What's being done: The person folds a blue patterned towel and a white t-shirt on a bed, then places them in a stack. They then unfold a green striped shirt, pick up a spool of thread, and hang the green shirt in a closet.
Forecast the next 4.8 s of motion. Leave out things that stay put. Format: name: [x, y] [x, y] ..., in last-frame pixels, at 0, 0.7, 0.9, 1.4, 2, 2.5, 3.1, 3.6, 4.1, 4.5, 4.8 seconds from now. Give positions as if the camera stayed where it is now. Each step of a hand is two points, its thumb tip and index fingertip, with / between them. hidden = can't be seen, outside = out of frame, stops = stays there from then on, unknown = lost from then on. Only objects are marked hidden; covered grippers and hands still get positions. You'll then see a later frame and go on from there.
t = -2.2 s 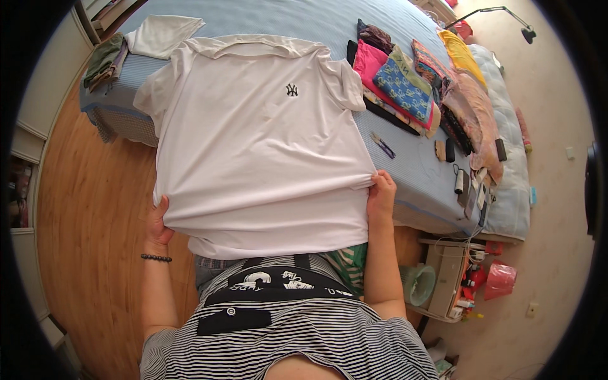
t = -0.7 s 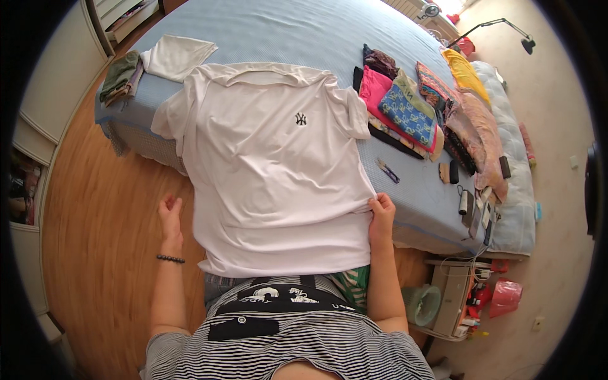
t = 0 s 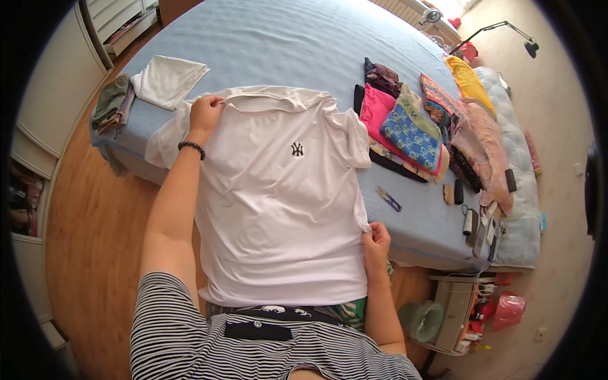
white t-shirt with black logo: [277, 195] [290, 210] [290, 211] [287, 211] [292, 213] [265, 218] [245, 216] [192, 1] [202, 33] stops
green striped shirt: [351, 313] [351, 313] [351, 313] [351, 313] [351, 313] [351, 313] [351, 313] [351, 313] [351, 313] [376, 301] [404, 328]
left hand: [223, 105]/[223, 102] [246, 158]/[247, 158] [234, 156]/[235, 158] [204, 148]/[206, 137] [269, 217]/[267, 177] [279, 200]/[291, 180] [253, 223]/[253, 185] [185, 19]/[189, 15] [304, 212]/[308, 202] [339, 258]/[338, 249] [342, 246]/[344, 237]
right hand: [364, 231]/[365, 229] [361, 229]/[362, 226] [362, 229]/[361, 225] [362, 225]/[363, 220] [360, 228]/[358, 221] [315, 236]/[327, 195] [276, 243]/[278, 199] [335, 233]/[333, 224] [390, 258]/[396, 248] [372, 292]/[387, 274] [408, 279]/[409, 272]

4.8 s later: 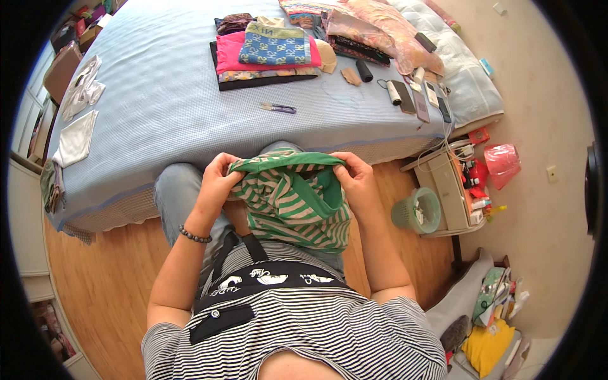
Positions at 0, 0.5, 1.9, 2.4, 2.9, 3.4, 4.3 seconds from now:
green striped shirt: [293, 199] [297, 216] [226, 316] [166, 320] [115, 152] [83, 113] [64, 175]
left hand: [245, 169]/[243, 161] [256, 155]/[257, 149] [163, 121]/[165, 121] [186, 113]/[193, 97] [48, 98]/[53, 85] unknown
right hand: [334, 165]/[330, 158] [333, 161]/[330, 151] [353, 156]/[346, 150] [190, 126]/[195, 95] outside unknown

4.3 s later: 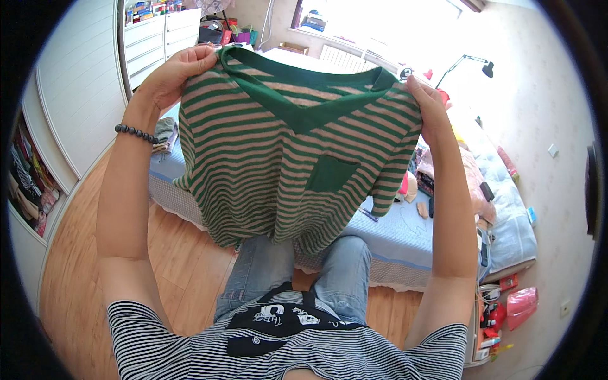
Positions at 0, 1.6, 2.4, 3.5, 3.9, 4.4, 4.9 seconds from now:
green striped shirt: [290, 152] [270, 84] [264, 163] [258, 163] stops
right hand: [406, 78]/[396, 85] [369, 43]/[364, 43] [333, 223]/[339, 208] [373, 255]/[380, 248] [364, 262]/[369, 252] [419, 232]/[421, 234] [430, 233]/[430, 235]

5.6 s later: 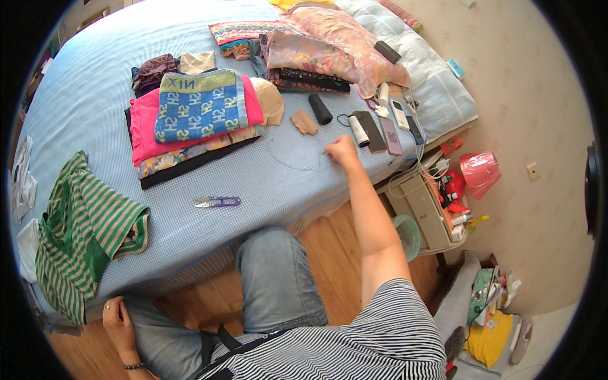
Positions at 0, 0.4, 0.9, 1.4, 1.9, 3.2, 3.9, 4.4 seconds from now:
dark thread spool: [320, 108] [319, 108] [300, 212] [331, 250] [284, 206] [134, 362] [141, 369] [147, 370]
left hand: [119, 305]/[120, 301] [120, 302]/[120, 298] [236, 224]/[238, 217] [275, 156]/[272, 157] [184, 297]/[177, 299] [126, 359]/[130, 337] [136, 365]/[134, 341] [142, 365]/[142, 343]
right hand: [327, 149]/[334, 152] [318, 118]/[331, 116] [307, 236]/[289, 213] [323, 266]/[309, 252] [285, 203]/[261, 205] [162, 345]/[154, 342] [161, 354]/[159, 354] [163, 355]/[163, 352]

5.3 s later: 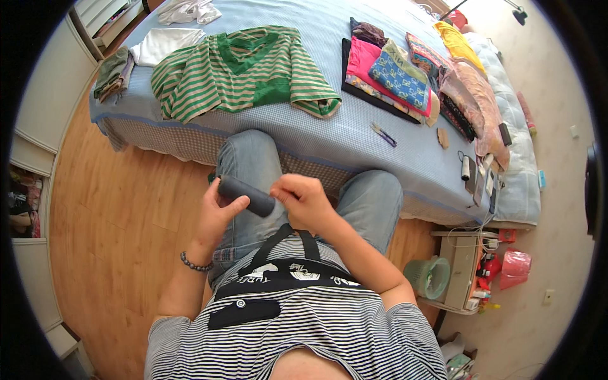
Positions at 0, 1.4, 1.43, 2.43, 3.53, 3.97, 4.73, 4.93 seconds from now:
dark thread spool: [246, 196] [454, 170] stops
left hand: [241, 193]/[236, 182] [267, 177]/[271, 164] [267, 177]/[271, 164] [266, 175]/[270, 162] [270, 175]/[274, 162] [270, 174]/[274, 162] [256, 167]/[260, 157] [248, 169]/[252, 158]
right hand: [270, 200]/[272, 199] [449, 177]/[462, 180] [449, 178]/[463, 181] [428, 157]/[430, 158] [411, 163]/[411, 161] [417, 161]/[417, 162] [463, 288]/[463, 288] [463, 289]/[464, 290]

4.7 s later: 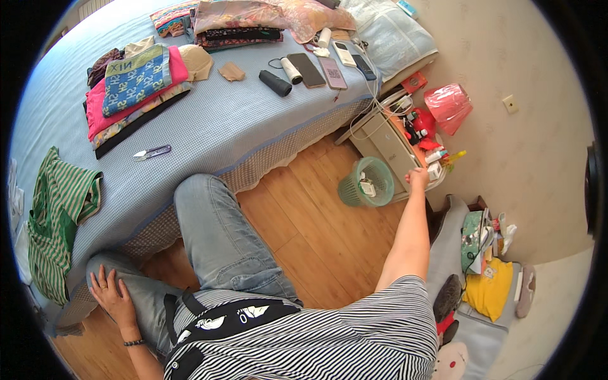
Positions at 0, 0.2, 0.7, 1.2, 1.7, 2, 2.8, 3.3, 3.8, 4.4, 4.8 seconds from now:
left hand: [116, 281]/[111, 271] [115, 287]/[109, 277] [115, 293]/[108, 284] [118, 302]/[109, 294] [117, 328]/[107, 321] [120, 340]/[110, 335] [125, 356]/[116, 353] outside outside outside/[132, 379] outside
right hand: [411, 170]/[412, 169] [413, 169]/[416, 168] [361, 173]/[368, 160] [190, 208]/[186, 190] [177, 197]/[170, 186] [174, 165]/[171, 151] [171, 161]/[168, 146] [149, 174]/[149, 159] [161, 188]/[171, 170] [183, 198]/[181, 175] [188, 196]/[190, 189]

